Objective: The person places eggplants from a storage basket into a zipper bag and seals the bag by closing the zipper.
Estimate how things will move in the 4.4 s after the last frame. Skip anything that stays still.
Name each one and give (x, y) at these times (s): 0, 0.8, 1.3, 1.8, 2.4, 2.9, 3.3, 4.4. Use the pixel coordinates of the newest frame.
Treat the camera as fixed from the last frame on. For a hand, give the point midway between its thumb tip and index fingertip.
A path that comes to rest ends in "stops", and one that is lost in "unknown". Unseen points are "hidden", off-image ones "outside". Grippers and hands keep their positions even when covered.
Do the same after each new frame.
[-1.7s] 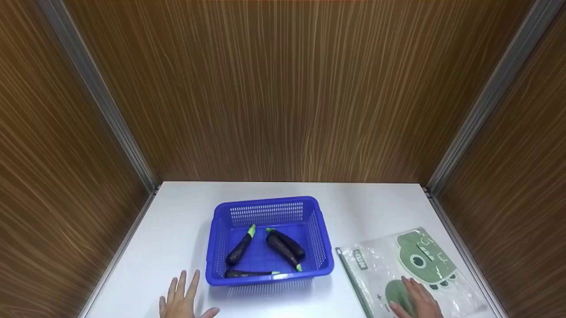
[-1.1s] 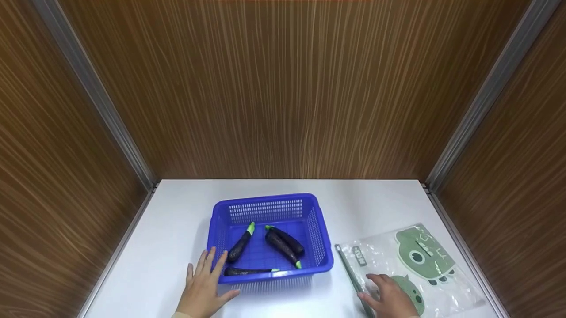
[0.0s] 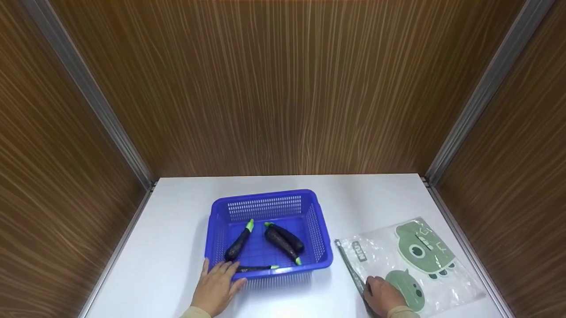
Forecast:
blue plastic basket: (268, 236) (249, 236) (230, 235) (226, 235) (229, 252) stops
dark purple eggplant: (283, 246) (264, 244) (247, 242) (243, 240) (249, 251) stops
dark purple eggplant: (239, 242) (221, 245) (205, 250) (201, 252) (207, 274) stops
left hand: (247, 268) (230, 271) (216, 277) (216, 279) (237, 300) (242, 298) (242, 298) (224, 242)

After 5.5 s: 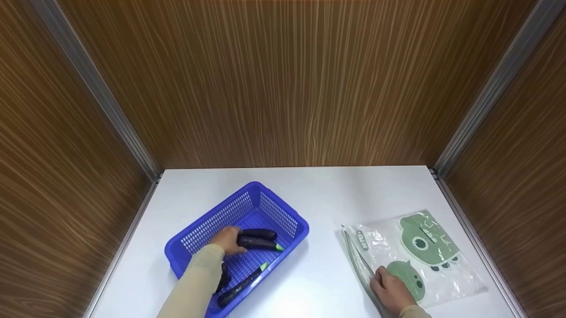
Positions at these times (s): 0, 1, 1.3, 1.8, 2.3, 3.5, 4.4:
dark purple eggplant: (257, 243) (260, 244) (259, 245) (259, 243) (258, 236) (259, 227) (263, 236)

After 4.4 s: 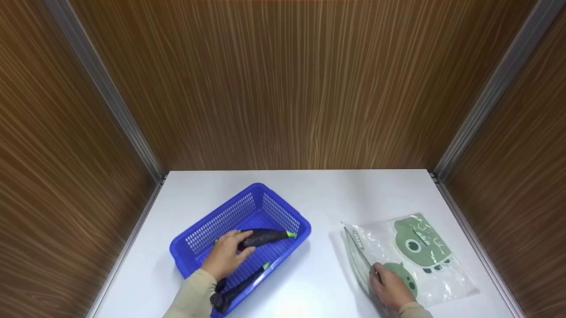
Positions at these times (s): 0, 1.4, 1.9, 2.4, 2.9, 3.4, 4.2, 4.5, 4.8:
clear zipper bag with green dinosaur print: (408, 262) (401, 262) (400, 262) (398, 262) (397, 262) (396, 262) (390, 261) (384, 259) (382, 259)
dark purple eggplant: (264, 237) (291, 251) (302, 254) (314, 255) (323, 257) (330, 260) (340, 264) stops
left hand: (259, 237) (282, 247) (292, 249) (305, 252) (315, 257) (322, 260) (332, 263) (335, 264) (338, 264)

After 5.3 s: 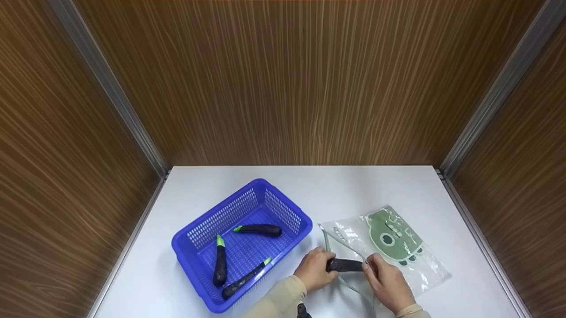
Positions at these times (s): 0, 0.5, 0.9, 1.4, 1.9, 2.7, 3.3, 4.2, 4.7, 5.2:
dark purple eggplant: (348, 265) (354, 264) (357, 261) (359, 260) (360, 259) (361, 250) (358, 243) stops
left hand: (340, 262) (346, 261) (351, 258) (354, 259) (355, 258) (356, 252) (353, 247) (356, 244) (356, 245) (354, 249)

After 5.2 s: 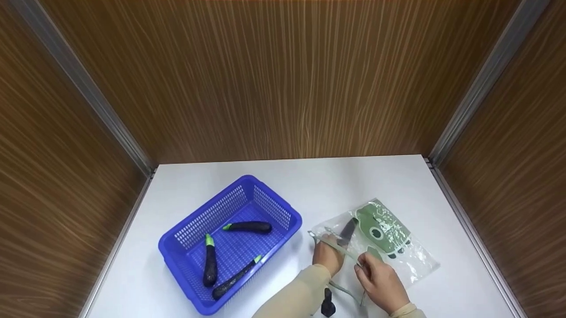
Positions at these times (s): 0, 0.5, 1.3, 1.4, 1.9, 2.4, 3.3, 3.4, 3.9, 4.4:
left hand: (344, 243) (355, 254) (356, 252) (353, 250) (340, 234) (323, 224) (294, 217) (290, 217) (270, 218) (246, 222)
right hand: (361, 264) (365, 259) (369, 256) (368, 256) (369, 256) stops

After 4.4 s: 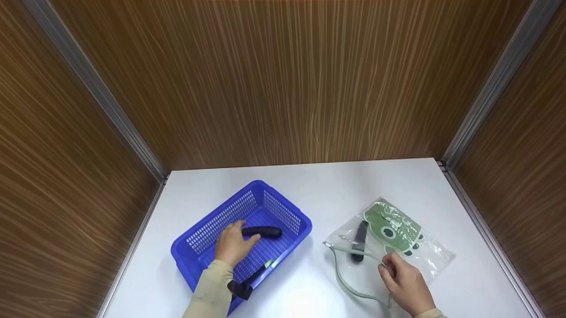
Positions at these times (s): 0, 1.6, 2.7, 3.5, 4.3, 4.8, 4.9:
dark purple eggplant: hidden hidden hidden (224, 260) (227, 254) (229, 245) (231, 241)
left hand: (257, 226) (236, 242) unknown

